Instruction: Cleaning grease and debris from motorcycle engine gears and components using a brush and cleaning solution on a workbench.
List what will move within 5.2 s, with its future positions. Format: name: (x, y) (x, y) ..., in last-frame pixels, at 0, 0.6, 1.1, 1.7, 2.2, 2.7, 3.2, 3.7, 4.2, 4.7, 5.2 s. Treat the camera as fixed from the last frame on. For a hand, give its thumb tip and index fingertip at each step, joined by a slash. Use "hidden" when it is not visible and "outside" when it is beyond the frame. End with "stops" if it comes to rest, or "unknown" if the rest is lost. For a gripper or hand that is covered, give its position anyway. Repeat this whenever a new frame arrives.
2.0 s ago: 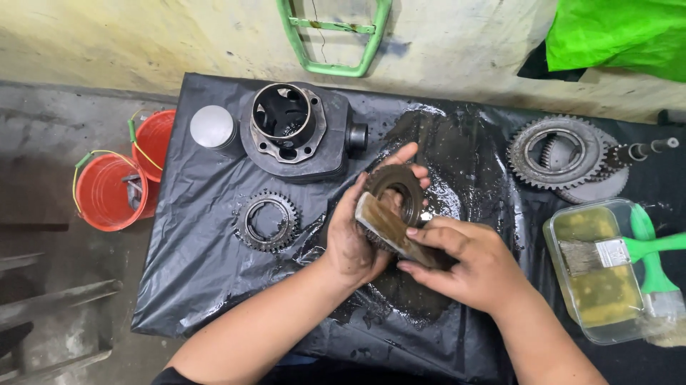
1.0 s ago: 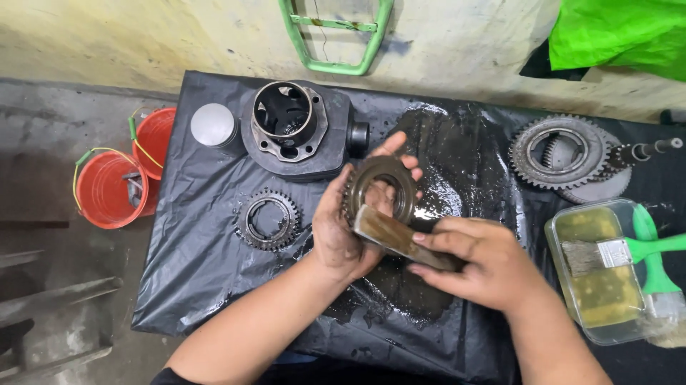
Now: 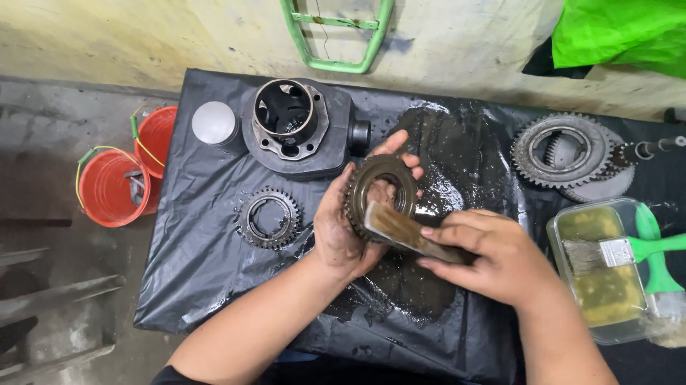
wooden wire brush: (422, 238) (417, 249) (422, 249) (426, 241) (425, 235) (418, 230) (431, 223) (443, 218) (435, 219) (424, 226) (426, 219)
left hand: (354, 165)/(402, 136) (368, 172)/(417, 148) (355, 165)/(402, 139) (343, 162)/(393, 134) (346, 160)/(395, 132) (352, 167)/(404, 141) (349, 167)/(399, 138) (353, 169)/(405, 142) (352, 171)/(407, 144) (357, 174)/(413, 148) (362, 175)/(416, 151)
right hand: (425, 269)/(424, 235) (423, 280)/(420, 247) (428, 280)/(424, 245) (430, 271)/(429, 239) (432, 261)/(430, 231) (424, 249)/(420, 226) (438, 239)/(432, 220) (450, 235)/(446, 217) (441, 235)/(436, 216) (430, 244)/(426, 223) (434, 234)/(432, 217)

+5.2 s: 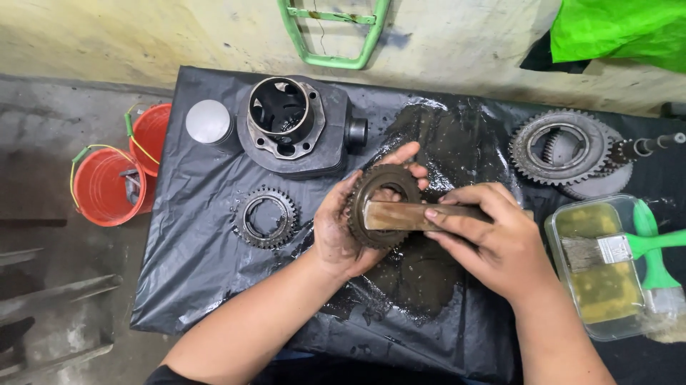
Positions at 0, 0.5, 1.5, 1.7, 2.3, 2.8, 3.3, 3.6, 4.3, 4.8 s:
greasy brown ring gear: (384, 202) (385, 212) (391, 206) (393, 217) (396, 207) (383, 201) (386, 202) (380, 200) stops
wooden wire brush: (424, 217) (428, 205) (405, 236) (421, 207) (396, 239) (398, 240) (394, 241) (426, 232) (459, 182) (500, 183)
left hand: (360, 173)/(414, 148) (365, 176)/(422, 153) (368, 180)/(426, 156) (368, 189)/(429, 161) (375, 178)/(432, 157) (360, 171)/(416, 146) (361, 170)/(417, 146) (355, 170)/(412, 143) (348, 164)/(407, 138) (338, 157)/(409, 134)
right hand: (433, 232)/(431, 216) (430, 221)/(436, 203) (413, 258)/(411, 234) (421, 228)/(431, 205) (398, 262)/(403, 236) (403, 263)/(404, 238) (401, 262)/(399, 238) (432, 250)/(430, 228) (459, 201)/(476, 185) (504, 196)/(517, 174)

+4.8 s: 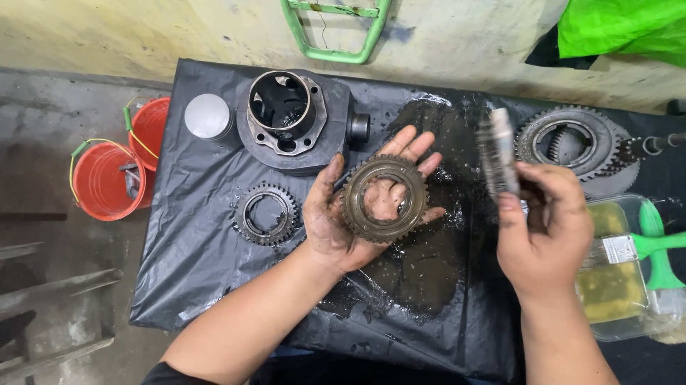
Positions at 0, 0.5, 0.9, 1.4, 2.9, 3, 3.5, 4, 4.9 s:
greasy brown ring gear: (384, 198) (382, 198) (384, 202) (396, 212) (489, 179) (489, 179) (470, 193) (499, 177) (487, 186)
wooden wire brush: (506, 182) (509, 181) (500, 188) (469, 210) (593, 188) (590, 187) (566, 185) (608, 189) (599, 189)
left hand: (340, 155)/(412, 130) (343, 164)/(408, 127) (350, 174)/(412, 133) (367, 190)/(430, 150) (362, 185)/(420, 138) (362, 182)/(418, 135) (384, 173)/(419, 142) (350, 155)/(419, 138) (368, 160)/(432, 155)
right hand: (509, 195)/(523, 172) (528, 196)/(513, 167) (464, 209)/(477, 174) (432, 227)/(439, 205) (527, 189)/(546, 184) (527, 189)/(543, 184) (512, 196)/(525, 186) (544, 185)/(563, 179) (536, 190)/(550, 184)

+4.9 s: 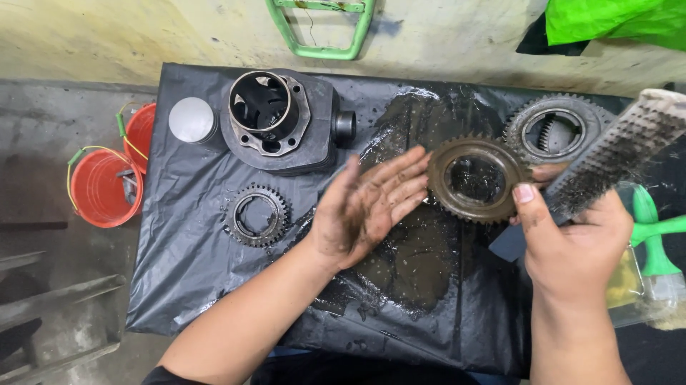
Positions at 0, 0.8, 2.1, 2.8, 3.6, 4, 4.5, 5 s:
greasy brown ring gear: (476, 180) (425, 256) (414, 216) (418, 211) (404, 195) (413, 197) (405, 185) (400, 183)
wooden wire brush: (587, 180) (504, 205) (438, 206) (444, 200) (444, 202) (449, 198) (445, 205) (442, 203)
left hand: (352, 158)/(419, 151) (399, 211)/(449, 230) (415, 219)/(427, 179) (416, 221)/(434, 176) (386, 203)/(415, 167) (405, 220)/(420, 158) (391, 194)/(412, 146) (383, 189)/(402, 140)
right hand: (525, 183)/(539, 176) (470, 232)/(465, 214) (438, 226)/(447, 183) (442, 217)/(455, 174) (437, 211)/(449, 175) (443, 203)/(460, 171) (436, 212)/(454, 182) (434, 213)/(449, 181)

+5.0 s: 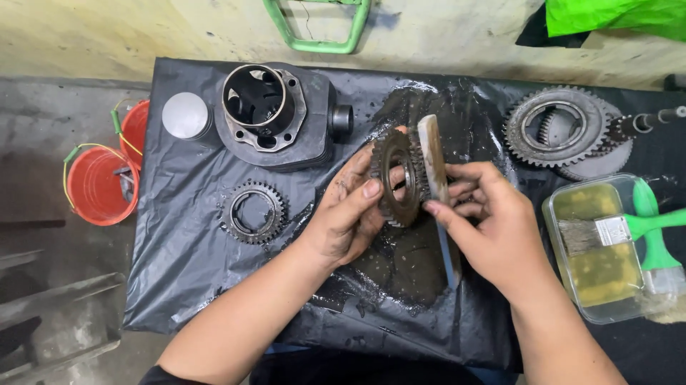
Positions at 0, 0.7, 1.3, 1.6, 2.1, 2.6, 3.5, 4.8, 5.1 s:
greasy brown ring gear: (398, 179) (391, 178) (397, 181) (396, 184) (413, 203) (434, 211) (419, 205) (404, 176) (403, 180)
wooden wire brush: (441, 198) (425, 225) (437, 209) (429, 214) (444, 192) (479, 174) (474, 176) (442, 182) (440, 184)
left hand: (381, 185)/(400, 134) (385, 187)/(395, 132) (387, 190)/(401, 137) (392, 194)/(407, 143) (402, 214)/(420, 163) (444, 261)/(440, 170) (423, 252)/(428, 164) (378, 182)/(388, 151) (377, 181)/(386, 152)
right hand: (433, 208)/(447, 176) (423, 248)/(425, 205) (428, 217)/(439, 186) (425, 234)/(433, 195) (439, 209)/(453, 171) (474, 181)/(494, 144) (472, 186)/(488, 148) (434, 200)/(423, 175) (434, 211)/(407, 202)

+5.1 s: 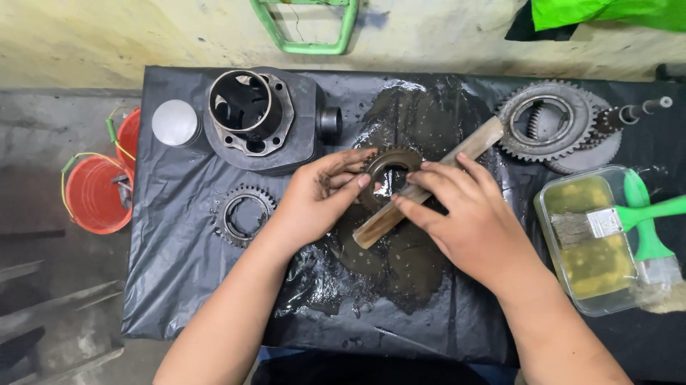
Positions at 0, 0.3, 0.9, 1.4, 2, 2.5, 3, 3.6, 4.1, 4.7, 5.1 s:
wooden wire brush: (429, 183) (436, 175) (428, 177) (420, 186) (433, 184) (461, 155) (450, 163) (495, 140) (474, 149) (502, 137) (504, 136)
right hand: (424, 210)/(397, 201) (428, 211)/(401, 187) (420, 212)/(397, 193) (402, 228)/(391, 193) (409, 217)/(402, 194) (422, 195)/(434, 161) (412, 211)/(418, 178) (435, 182)/(453, 149) (423, 198)/(434, 166) (440, 178)/(461, 147) (442, 170)/(462, 144)

